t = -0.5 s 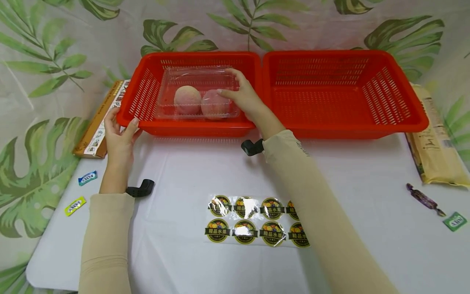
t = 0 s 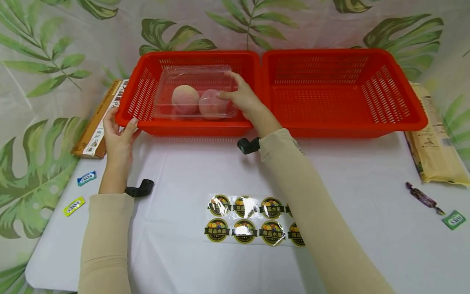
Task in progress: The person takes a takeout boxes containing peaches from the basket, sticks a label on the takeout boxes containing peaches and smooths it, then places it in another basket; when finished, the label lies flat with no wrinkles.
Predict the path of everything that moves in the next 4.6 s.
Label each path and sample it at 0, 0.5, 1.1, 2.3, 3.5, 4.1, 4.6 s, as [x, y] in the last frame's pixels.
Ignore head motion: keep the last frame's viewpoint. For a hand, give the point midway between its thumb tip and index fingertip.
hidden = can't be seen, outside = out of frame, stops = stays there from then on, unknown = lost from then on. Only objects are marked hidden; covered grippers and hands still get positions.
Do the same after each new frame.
clear plastic takeout box with two peaches: [195, 91] [192, 93] [196, 88] [265, 158] [268, 166] stops
left hand: [131, 112] [131, 112] [130, 113] [130, 113] [131, 118] [202, 200] [212, 208]
right hand: [224, 83] [221, 87] [225, 82] [323, 161] [317, 167] [318, 207] [282, 234]

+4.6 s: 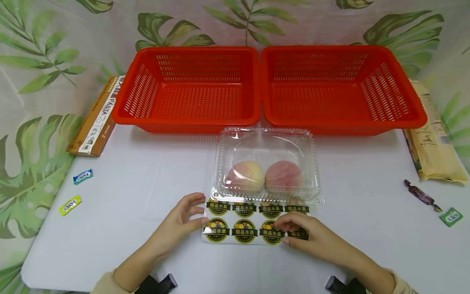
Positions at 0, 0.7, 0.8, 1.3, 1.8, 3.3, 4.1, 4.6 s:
sheet of round fruit labels: [258, 220] [276, 247] [280, 247] [284, 244] [281, 239] [280, 240] stops
round black and gold fruit label: [218, 205] [238, 223] [245, 226] [258, 228] [253, 220] [251, 225] [250, 223] [250, 234]
left hand: [210, 207] [236, 231] [242, 235] [255, 237] [253, 228] [254, 228] [251, 222] [245, 223]
right hand: [281, 232] [271, 228] [268, 228] [269, 225] [267, 216] [261, 218] [262, 219] [265, 234]

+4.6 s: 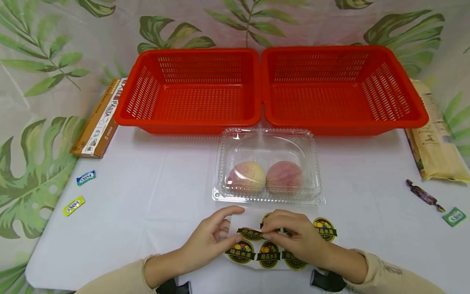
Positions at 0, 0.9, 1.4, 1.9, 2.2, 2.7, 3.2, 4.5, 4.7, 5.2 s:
round black and gold fruit label: [250, 234] [257, 215] [266, 158] stops
left hand: [245, 223] [251, 209] [261, 157] [262, 149] [262, 150] [261, 151] [261, 154] [258, 157] [258, 156] [233, 155]
right hand: [266, 233] [272, 214] [279, 160] [277, 152] [276, 152] [275, 151] [274, 155] [281, 156] [280, 155] [368, 122]

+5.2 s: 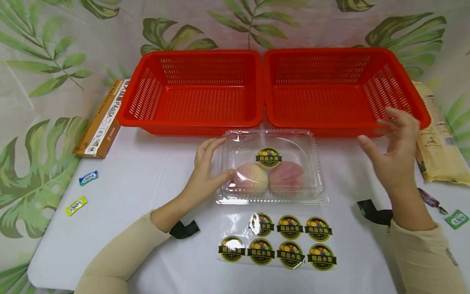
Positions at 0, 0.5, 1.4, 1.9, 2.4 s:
clear plastic takeout box with two peaches: [271, 166] [271, 165] [325, 109] [341, 77] [330, 89]
round black and gold fruit label: [269, 158] [269, 158] [320, 104] [341, 62] [332, 81]
left hand: [234, 155] [234, 166] [260, 121] [304, 71] [308, 80]
right hand: [370, 123] [410, 119] stops

